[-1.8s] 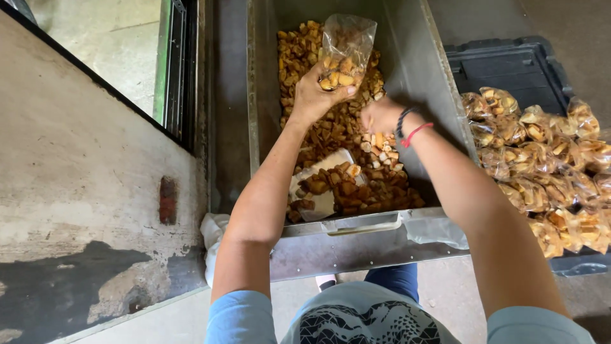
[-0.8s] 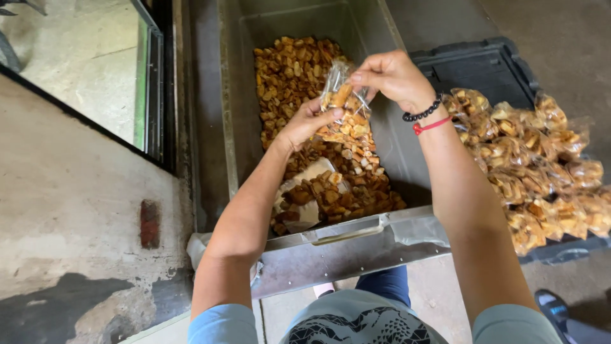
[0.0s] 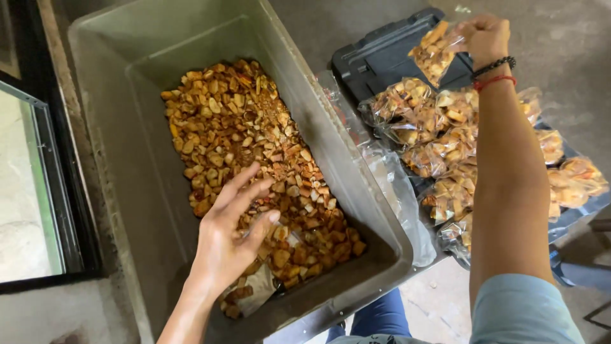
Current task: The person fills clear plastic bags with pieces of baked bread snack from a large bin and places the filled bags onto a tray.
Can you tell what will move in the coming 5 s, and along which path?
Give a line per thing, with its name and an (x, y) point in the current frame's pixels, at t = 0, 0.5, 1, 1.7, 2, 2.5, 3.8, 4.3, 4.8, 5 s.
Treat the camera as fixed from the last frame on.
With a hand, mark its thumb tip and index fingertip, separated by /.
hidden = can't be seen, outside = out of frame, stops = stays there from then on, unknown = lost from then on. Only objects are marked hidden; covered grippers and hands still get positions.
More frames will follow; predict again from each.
clear plastic snack bag: (437, 50) (430, 64) (406, 163) stops
clear plastic snack bag: hidden hidden hidden hidden (230, 160) (264, 175) (201, 173) (214, 159) (240, 179) (245, 182)
left hand: (276, 215)/(269, 180) (274, 203)/(268, 171) (247, 202)/(236, 179) (269, 196)/(271, 186) (217, 170)/(217, 155) (236, 164)/(233, 159) (190, 183)/(194, 174) (205, 172)/(200, 161) (246, 191)/(236, 166) (247, 188)/(233, 161)
right hand: (463, 25)/(461, 29) (430, 66)/(431, 69) (271, 194)/(272, 178) (271, 186)/(267, 158) (246, 167)/(245, 163) (280, 156)/(279, 155) (234, 207)/(230, 196) (250, 196)/(239, 179) (243, 179)/(238, 167) (237, 182)/(231, 165)

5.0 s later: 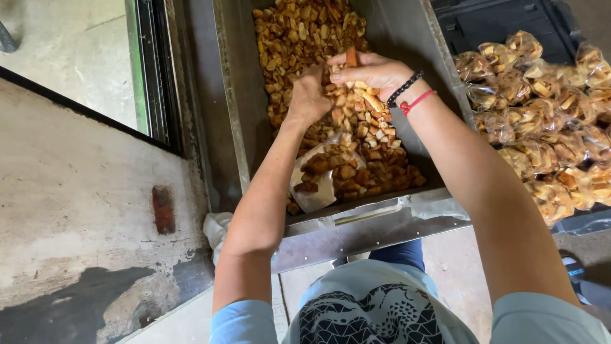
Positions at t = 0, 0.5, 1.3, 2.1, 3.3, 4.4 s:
clear plastic snack bag: (332, 91) (348, 97) (339, 77) (329, 83) (336, 55) (290, 14)
left hand: (333, 96)/(328, 68) (351, 104)/(348, 77) (332, 89)/(323, 53) (330, 99)/(326, 72) (352, 90)/(323, 47) (324, 53)/(292, 19)
right hand: (336, 77)/(330, 66) (353, 45)/(351, 56) (364, 147)/(356, 119) (346, 67)/(338, 55) (350, 32)/(352, 40) (374, 143)/(363, 140)

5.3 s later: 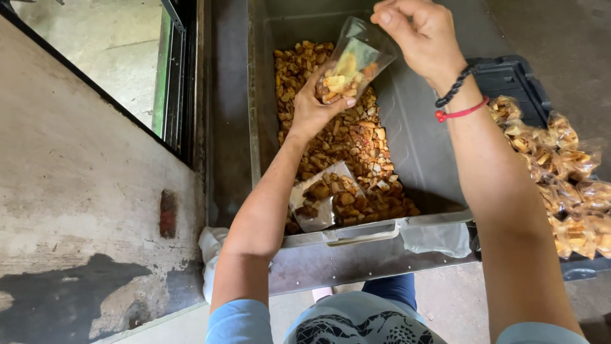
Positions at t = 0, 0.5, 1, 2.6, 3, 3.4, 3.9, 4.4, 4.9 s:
clear plastic snack bag: (353, 65) (364, 77) (525, 85) (524, 101) stops
left hand: (354, 102)/(332, 65) (358, 114)/(356, 83) (344, 115)/(340, 92) (333, 170)/(328, 164) (333, 174)/(336, 166) (312, 170)/(310, 160) (320, 172)/(320, 164) (311, 175)/(313, 168) (315, 129)/(321, 120)
right hand: (376, 29)/(374, 21) (384, 64)/(383, 65) (566, 64)/(564, 63) (335, 101)/(330, 89) (346, 118)/(344, 112) (330, 122)/(330, 116) (345, 124)/(349, 123) (333, 126)/(343, 125) (318, 124)/(314, 115)

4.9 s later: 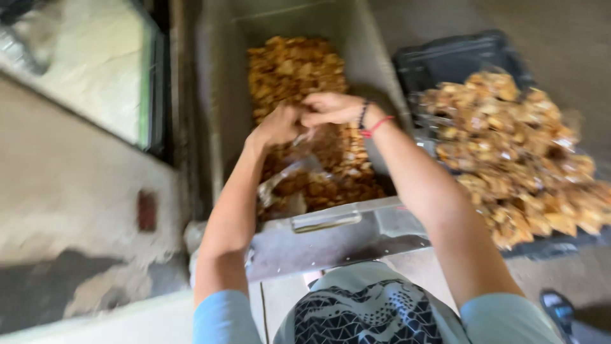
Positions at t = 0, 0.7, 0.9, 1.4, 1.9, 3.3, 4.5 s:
clear plastic snack bag: (313, 141) (313, 91) (304, 80) (260, 95) (269, 104) (305, 102) (309, 113)
left hand: (304, 129)/(310, 121) (308, 81)/(302, 82) (288, 71)/(287, 69) (258, 102)/(258, 101) (264, 104)/(263, 105) (311, 116)/(307, 94) (318, 121)/(312, 99)
right hand: (307, 123)/(303, 116) (324, 81)/(323, 83) (316, 70)/(319, 72) (294, 109)/(296, 102) (288, 138)/(287, 132) (317, 83)/(306, 86) (321, 115)/(312, 99)

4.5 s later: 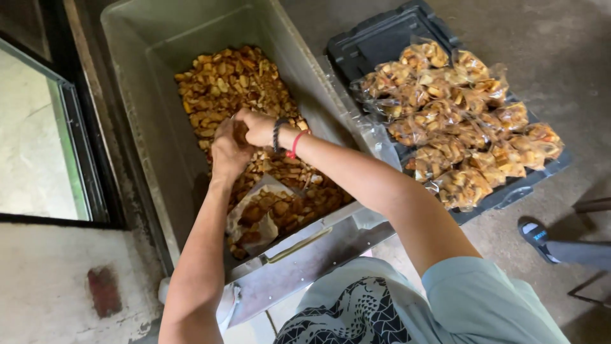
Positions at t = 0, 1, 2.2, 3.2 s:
clear plastic snack bag: (243, 139) (212, 132) (240, 142) (214, 130)
left hand: (255, 144)/(241, 123) (222, 136)/(208, 118) (250, 147)/(232, 123) (218, 133)/(189, 110)
right hand: (256, 134)/(242, 120) (297, 189)/(286, 164) (237, 130)/(234, 119) (280, 164)/(274, 159)

